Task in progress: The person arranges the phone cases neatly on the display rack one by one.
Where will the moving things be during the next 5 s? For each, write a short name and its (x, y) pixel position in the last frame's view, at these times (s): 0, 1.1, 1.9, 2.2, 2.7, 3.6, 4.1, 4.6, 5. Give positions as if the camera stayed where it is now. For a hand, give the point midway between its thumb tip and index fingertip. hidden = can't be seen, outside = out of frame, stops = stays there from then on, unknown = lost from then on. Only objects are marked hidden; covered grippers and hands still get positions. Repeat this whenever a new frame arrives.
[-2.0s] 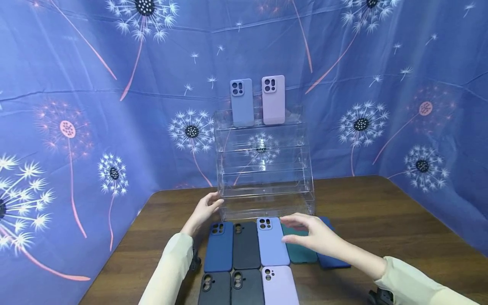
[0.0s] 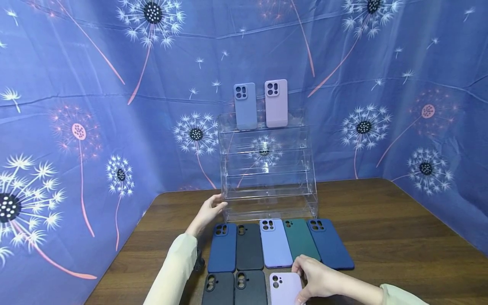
lilac phone case with small camera cutout: (287, 293) (294, 273) (296, 243) (294, 222) (292, 181) (290, 136) (289, 121) (286, 120) (280, 122)
right hand: (300, 294) (301, 248) (306, 220) (308, 201) (310, 162) (308, 117) (306, 103) (303, 104) (296, 105)

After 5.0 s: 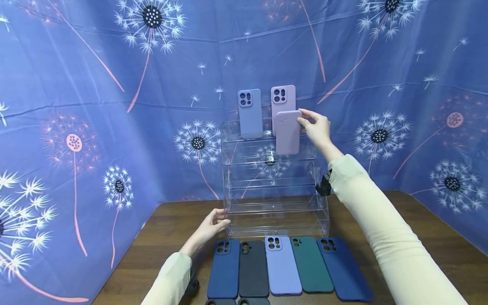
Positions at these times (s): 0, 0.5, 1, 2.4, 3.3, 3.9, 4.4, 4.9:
black phone case: (254, 302) (254, 302) (254, 302) (254, 302) (254, 302) (254, 302) (254, 302) outside
right hand: (304, 112) (304, 120) (308, 126) (311, 159) (305, 211) (284, 255) (266, 300) outside

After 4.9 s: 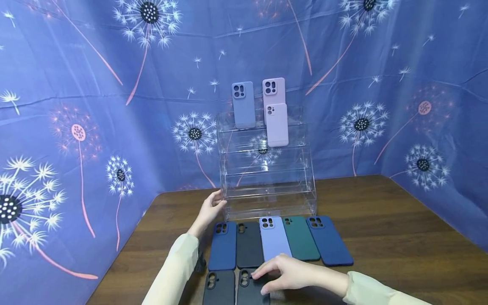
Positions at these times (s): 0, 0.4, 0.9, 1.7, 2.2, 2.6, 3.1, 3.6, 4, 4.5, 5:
black phone case: (252, 291) (258, 290) (258, 291) (257, 289) (257, 284) (263, 280) (265, 278) (267, 273) (268, 268) (270, 246) (270, 224)
right hand: (263, 288) (268, 280) (271, 284) (270, 289) (269, 271) (270, 258) (272, 253) (273, 247) (275, 238) (280, 217) (281, 196)

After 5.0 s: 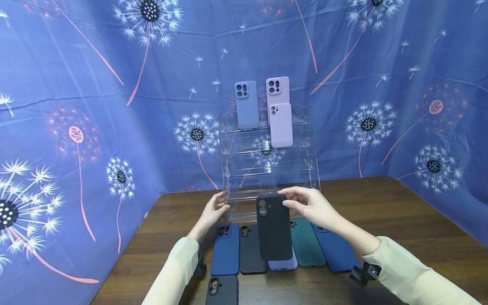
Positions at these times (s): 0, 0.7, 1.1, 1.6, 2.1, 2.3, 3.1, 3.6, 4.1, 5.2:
black phone case: (274, 228) (273, 200) (271, 184) (265, 159) (263, 141) (260, 136) (252, 124) (250, 130) stops
right hand: (286, 200) (286, 173) (285, 159) (281, 135) (276, 118) (274, 113) (266, 105) (261, 108) (268, 114) (291, 135)

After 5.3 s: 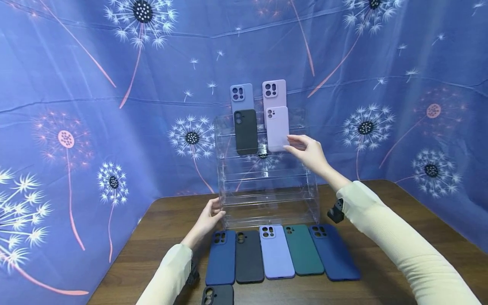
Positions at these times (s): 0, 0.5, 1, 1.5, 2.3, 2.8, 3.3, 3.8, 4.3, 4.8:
left hand: (226, 207) (226, 207) (227, 207) (226, 207) (226, 208) (226, 207) (226, 207) (223, 214) (209, 244) (207, 275)
right hand: (291, 141) (311, 152) (323, 172) (322, 187) (320, 196) stops

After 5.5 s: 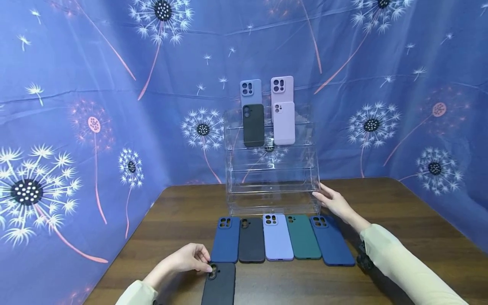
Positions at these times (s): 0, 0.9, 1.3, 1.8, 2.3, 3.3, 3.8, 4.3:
black phone case: (219, 286) (210, 287) (209, 282) (211, 272) (216, 255) (235, 201) (241, 181) (241, 161)
left hand: (212, 269) (209, 272) (210, 265) (215, 248) (217, 225) (228, 179) (232, 161) (233, 141)

